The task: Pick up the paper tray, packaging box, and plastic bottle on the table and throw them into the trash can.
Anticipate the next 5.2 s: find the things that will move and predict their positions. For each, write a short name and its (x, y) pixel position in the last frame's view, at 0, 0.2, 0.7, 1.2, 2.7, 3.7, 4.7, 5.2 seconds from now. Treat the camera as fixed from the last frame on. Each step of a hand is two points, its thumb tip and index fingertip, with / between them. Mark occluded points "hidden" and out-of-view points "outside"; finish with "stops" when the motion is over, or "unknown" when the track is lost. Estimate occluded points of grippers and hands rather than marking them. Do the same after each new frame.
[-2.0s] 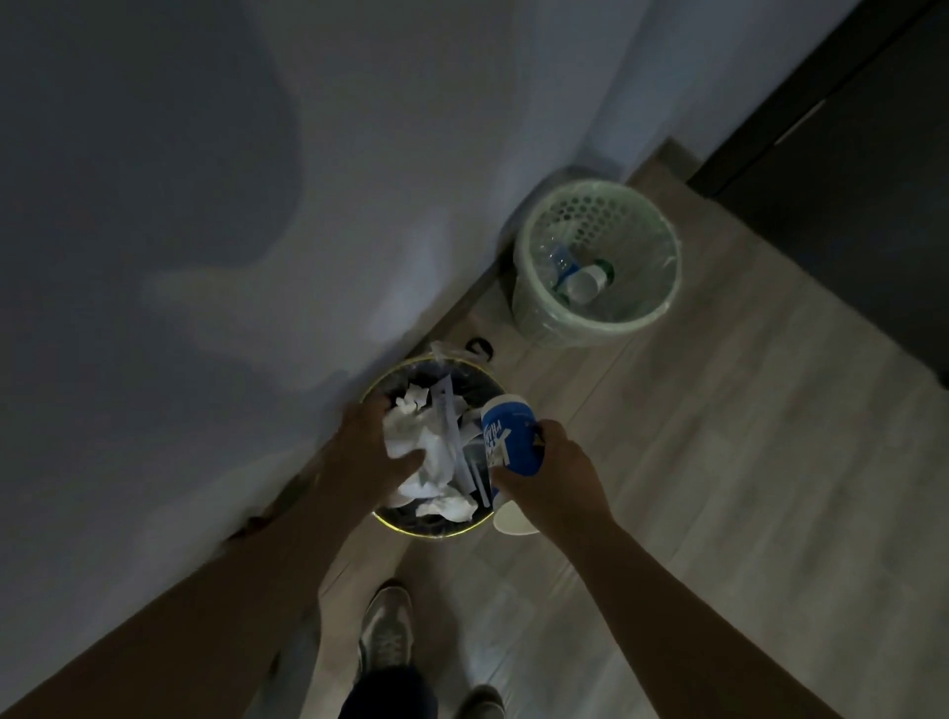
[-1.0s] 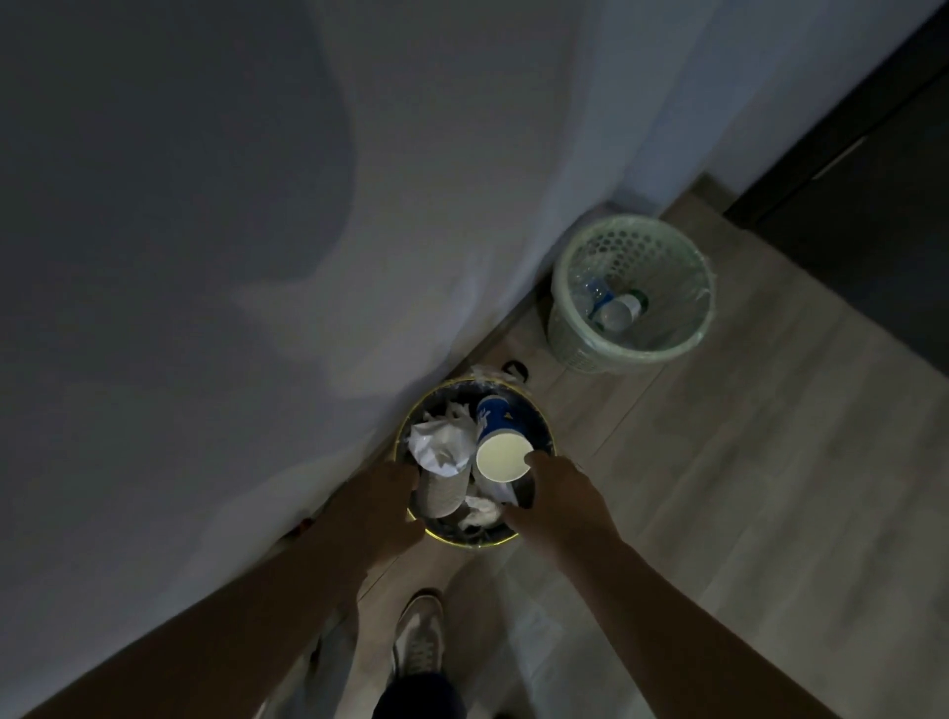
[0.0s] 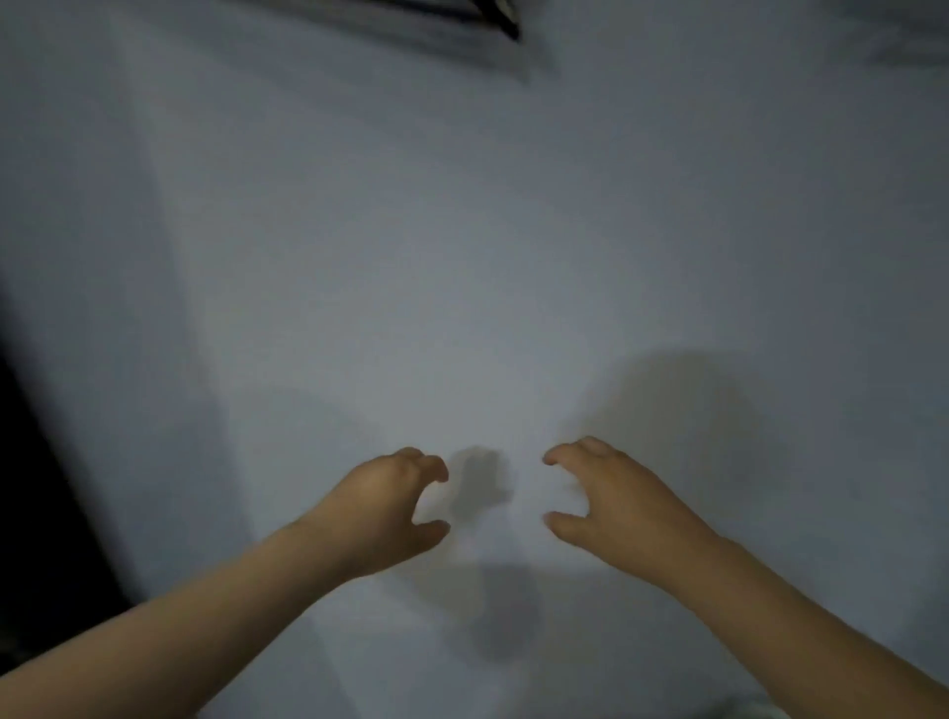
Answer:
left hand: (455, 517)/(455, 463) (197, 492)/(203, 414) unknown
right hand: (539, 506)/(536, 448) (303, 446)/(298, 365) unknown

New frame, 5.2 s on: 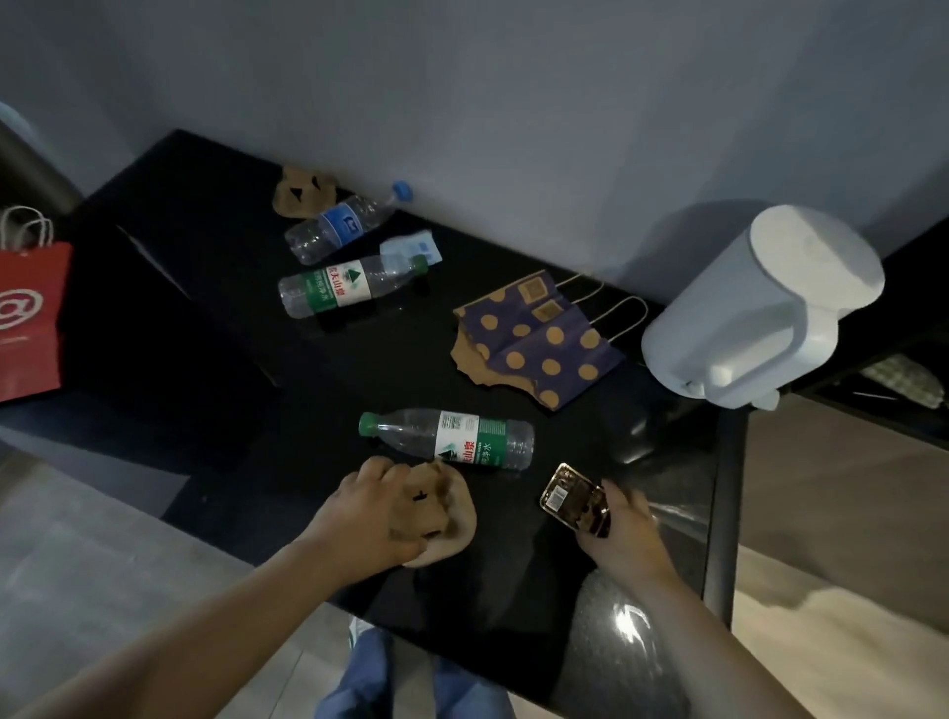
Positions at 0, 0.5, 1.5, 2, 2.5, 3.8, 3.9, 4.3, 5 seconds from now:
brown pulp paper cup tray: (432, 513) (433, 514) (428, 515) (435, 512) (434, 517) (429, 537) (426, 531) (389, 520) (424, 418)
small dark packaging box with barcode: (575, 500) (539, 519) (464, 501) (493, 480) (492, 472) (415, 553) (413, 547) (382, 538) (401, 451)
green-capped plastic water bottle: (451, 437) (451, 437) (451, 437) (451, 437) (451, 437) (451, 437) (451, 437) (451, 429) (560, 440)
left hand: (432, 533)/(420, 482) (418, 532)/(402, 476) (434, 504)/(401, 476) (458, 482)/(407, 462) (436, 497)/(401, 492) (444, 529)/(418, 507) (437, 522)/(407, 506) (401, 506)/(369, 501) (425, 430)/(407, 412)
right hand: (579, 534)/(601, 480) (537, 545)/(561, 507) (516, 486)/(518, 466) (554, 483)/(556, 465) (501, 509)/(511, 463) (508, 480)/(500, 453) (500, 459)/(495, 426) (477, 453)/(464, 390) (520, 483)/(567, 463)

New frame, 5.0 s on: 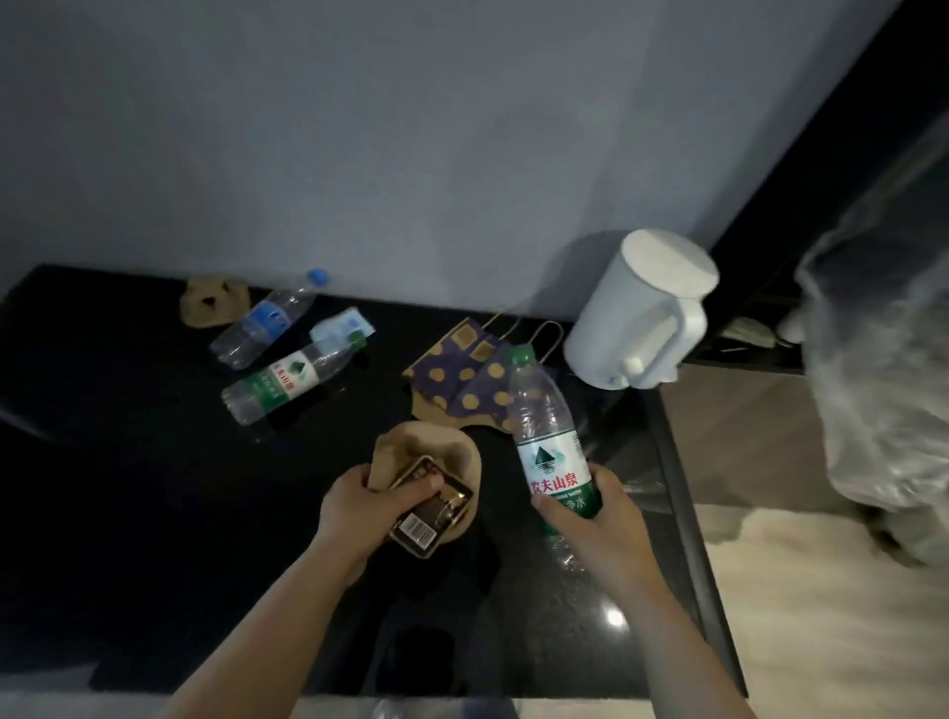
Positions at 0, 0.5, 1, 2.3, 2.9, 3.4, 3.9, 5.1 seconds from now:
brown pulp paper cup tray: (424, 474) outside hidden outside outside outside outside outside
small dark packaging box with barcode: (427, 507) outside hidden outside outside outside outside outside
green-capped plastic water bottle: (550, 452) outside hidden hidden outside outside outside outside
left hand: (440, 481)/(411, 474) outside unknown
right hand: (534, 498)/(563, 469) outside unknown

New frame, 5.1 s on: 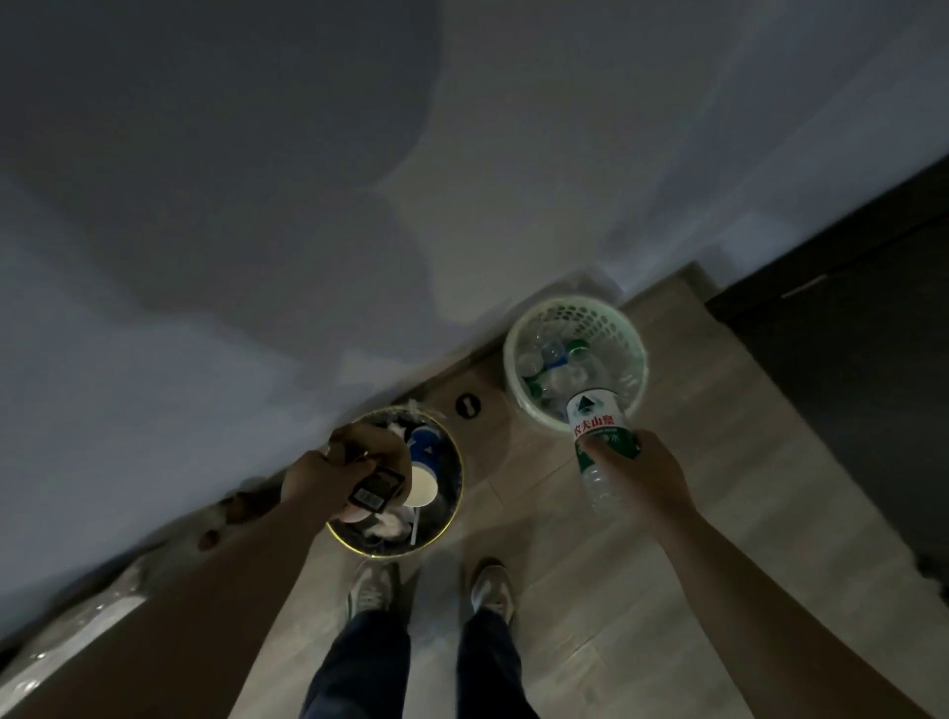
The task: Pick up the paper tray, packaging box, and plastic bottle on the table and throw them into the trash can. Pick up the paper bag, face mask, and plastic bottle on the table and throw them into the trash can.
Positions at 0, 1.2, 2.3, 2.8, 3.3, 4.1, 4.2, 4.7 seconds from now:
brown pulp paper cup tray: (369, 465) (398, 427) (366, 648) hidden hidden hidden hidden hidden
green-capped plastic water bottle: (596, 422) (577, 382) outside hidden hidden hidden hidden hidden
left hand: (374, 457)/(351, 480) (411, 433)/(396, 427) (490, 210)/(412, 146) unknown
right hand: (585, 438)/(613, 441) (589, 375)/(624, 368) (843, 109)/outside unknown

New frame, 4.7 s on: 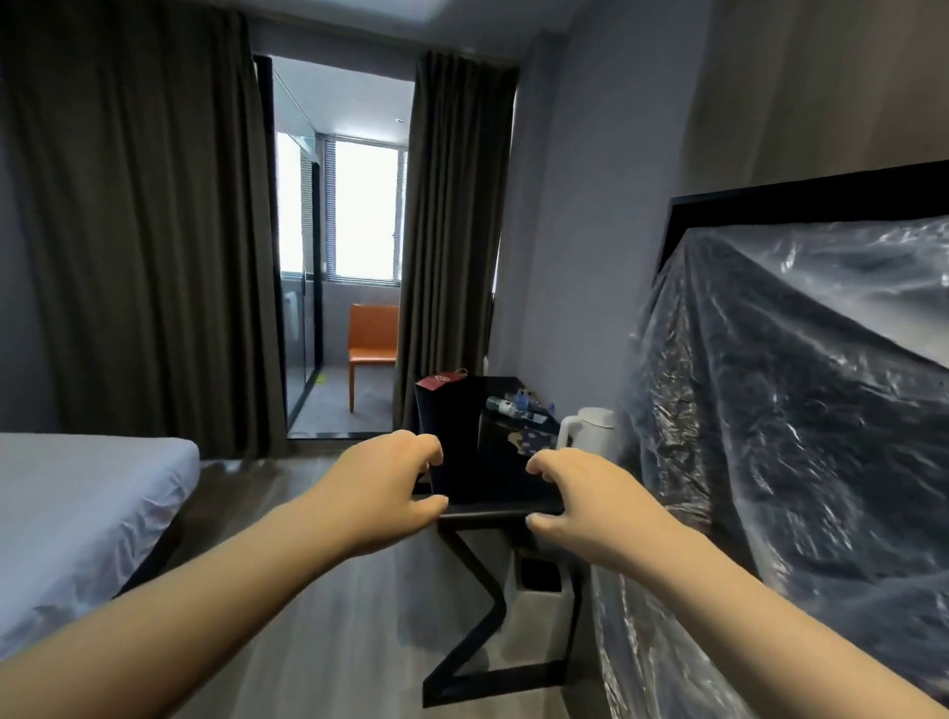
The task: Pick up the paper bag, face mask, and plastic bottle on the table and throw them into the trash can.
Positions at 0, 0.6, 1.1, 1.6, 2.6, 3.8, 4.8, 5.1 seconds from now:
left hand: (455, 491)/(450, 452) (405, 399)/(404, 385) (399, 369)/(400, 362) (397, 356)/(401, 351) (454, 354)/(461, 352) (499, 397)/(509, 392) (493, 413)/(496, 408) (492, 413)/(496, 408)
right hand: (526, 507)/(520, 454) (450, 409)/(453, 384) (433, 378)/(439, 362) (426, 369)/(436, 359) (472, 371)/(483, 369) (508, 401)/(514, 404) (529, 419)/(540, 411) (534, 419)/(542, 414)

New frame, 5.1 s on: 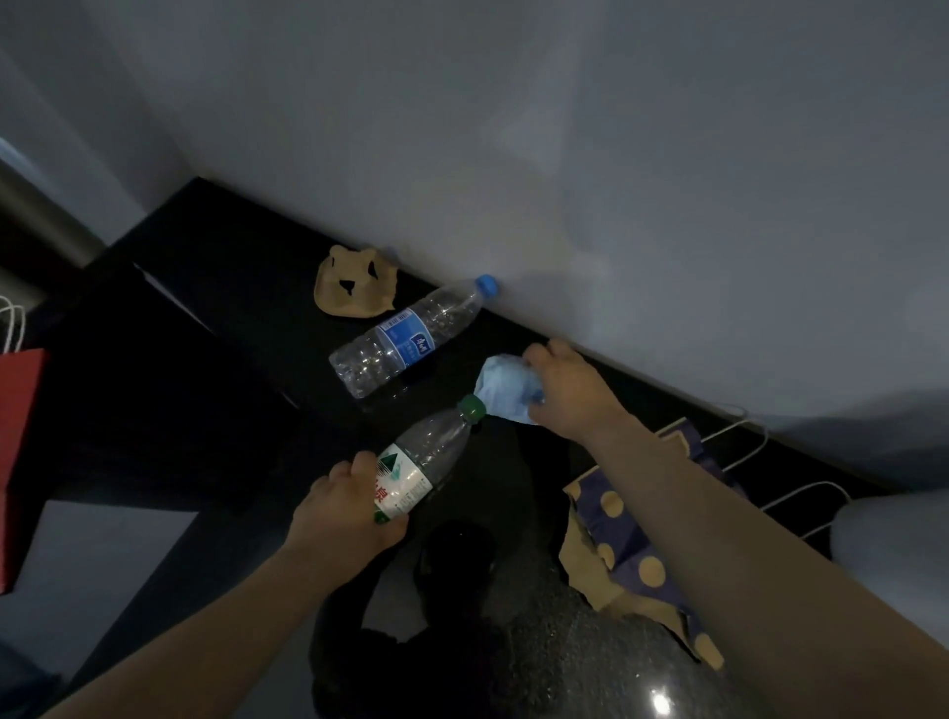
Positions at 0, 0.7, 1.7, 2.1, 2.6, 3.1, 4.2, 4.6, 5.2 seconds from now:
green-capped plastic water bottle: (405, 474) (449, 462) (502, 474) (495, 493) (495, 517) outside hidden hidden hidden
light blue face mask: (512, 388) (674, 539) (659, 530) (648, 544) (717, 667) hidden hidden hidden hidden
purple polka-dot paper bag: (645, 541) (653, 534) (632, 510) (620, 519) (695, 687) outside hidden hidden hidden
left hand: (410, 518)/(376, 459) (465, 513)/(425, 462) (525, 530)/(488, 479) (511, 553)/(477, 496) (498, 618)/(473, 518) outside unknown
right hand: (533, 404)/(528, 359) (709, 564)/(735, 525) (672, 544)/(767, 532) (663, 568)/(755, 548) (757, 702)/(923, 687) unknown

